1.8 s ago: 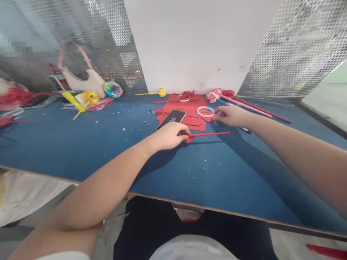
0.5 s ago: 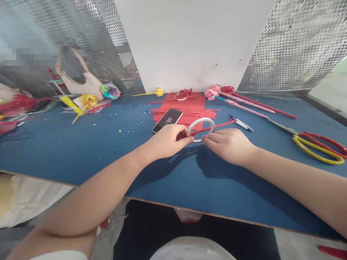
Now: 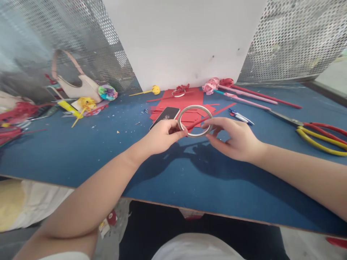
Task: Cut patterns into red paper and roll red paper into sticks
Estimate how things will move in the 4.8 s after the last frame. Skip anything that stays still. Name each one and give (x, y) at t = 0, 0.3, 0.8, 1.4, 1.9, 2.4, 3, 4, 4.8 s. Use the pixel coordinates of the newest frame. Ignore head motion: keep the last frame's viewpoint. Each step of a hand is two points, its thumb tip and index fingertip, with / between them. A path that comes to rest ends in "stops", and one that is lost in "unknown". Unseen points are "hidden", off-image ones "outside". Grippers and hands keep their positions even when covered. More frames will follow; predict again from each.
white tape roll: (195, 121) (194, 127) (193, 135) (196, 132) (194, 137) (195, 136) (195, 140) (185, 156) (187, 155)
rolled red paper sheet: (202, 121) (198, 129) (197, 118) (199, 118) (205, 123) (205, 119) (205, 121) (207, 126) (206, 123)
left hand: (191, 133)/(186, 135) (191, 139)/(186, 138) (187, 138)/(183, 132) (189, 137)/(182, 133) (193, 145)/(185, 139) (194, 144)/(185, 140) (192, 144)/(185, 141) (193, 145)/(192, 142) (194, 142)/(193, 140)
right hand: (210, 136)/(203, 126) (208, 137)/(207, 128) (211, 141)/(203, 139) (207, 143)/(205, 141) (207, 137)/(204, 134) (207, 136)/(207, 138) (203, 146)/(206, 143) (203, 159)/(199, 163) (204, 153)/(195, 159)

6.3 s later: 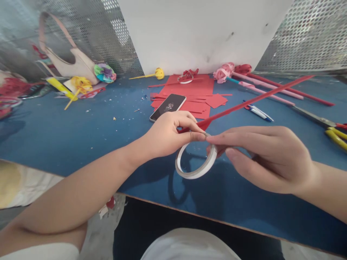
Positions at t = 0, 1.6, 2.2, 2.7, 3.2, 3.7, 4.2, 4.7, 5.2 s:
white tape roll: (196, 156) (220, 141) (212, 147) (210, 147) (210, 141) (206, 143) (208, 149) (203, 144) (204, 147)
rolled red paper sheet: (230, 110) (239, 112) (233, 125) (232, 123) (229, 118) (224, 124) (224, 133) (221, 105) (229, 110)
left hand: (212, 140)/(207, 137) (210, 147)/(204, 146) (202, 153)/(196, 153) (205, 149)/(201, 152) (209, 147)/(204, 149) (206, 148)/(205, 151) (204, 154)/(203, 155) (207, 136)/(204, 141) (211, 138)/(206, 143)
right hand: (227, 149)/(208, 150) (217, 142)/(219, 145) (215, 150)/(215, 152) (215, 150)/(209, 152) (220, 147)/(215, 148) (217, 147)/(219, 154) (217, 148)/(220, 156) (214, 130)/(216, 129) (208, 129)/(234, 130)

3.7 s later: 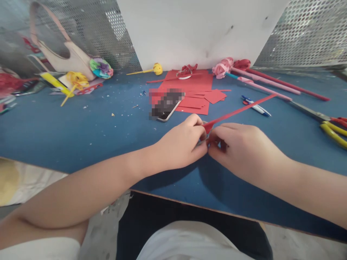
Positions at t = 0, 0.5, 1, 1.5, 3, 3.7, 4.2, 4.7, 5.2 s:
rolled red paper sheet: (222, 118) (222, 128) (219, 99) (227, 104) (214, 108) (215, 152) (200, 120) (201, 133) (203, 135)
left hand: (205, 143)/(203, 145) (203, 149)/(202, 149) (206, 131)/(203, 136) (210, 132)/(204, 137) (190, 119)/(176, 126) (195, 138)/(176, 131) (193, 121)/(182, 127) (200, 134)/(194, 130) (200, 134)/(200, 132)
right hand: (215, 141)/(217, 148) (215, 143)/(218, 150) (212, 124)/(214, 124) (207, 123)/(232, 124) (236, 113)/(289, 122) (226, 161)/(295, 199) (226, 104)/(263, 95) (214, 132)/(220, 133) (213, 129)/(224, 130)

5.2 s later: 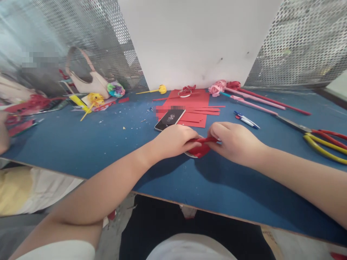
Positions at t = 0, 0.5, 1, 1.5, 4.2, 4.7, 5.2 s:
rolled red paper sheet: (201, 145) (200, 147) (199, 149) (199, 151) (201, 163) (197, 140) (196, 136)
black smartphone: (170, 118) (170, 118) (170, 118) (170, 118) (170, 118) (174, 115) (174, 112)
left hand: (199, 144)/(199, 142) (201, 141)/(200, 141) (196, 139)/(203, 140) (197, 138)/(202, 137) (200, 140)/(198, 142) (174, 127)/(171, 113) (174, 123)/(167, 113)

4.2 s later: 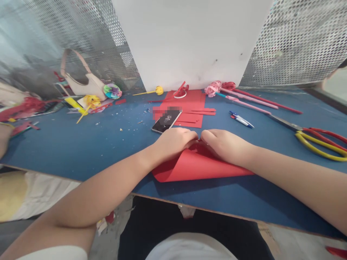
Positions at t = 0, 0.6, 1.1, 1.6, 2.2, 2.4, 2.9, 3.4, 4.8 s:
rolled red paper sheet: (198, 163) (194, 141) (193, 136) (192, 132) (200, 130) (207, 153) (206, 170) (210, 168) (215, 172)
black smartphone: (167, 120) (171, 117) stops
left hand: (196, 141)/(195, 142) (171, 128)/(168, 115) (171, 124)/(163, 115) (174, 118)/(166, 116) (166, 116)/(163, 116) (186, 137)/(184, 127) (201, 149)/(201, 149) (202, 144)/(203, 145) (202, 143)/(202, 144)

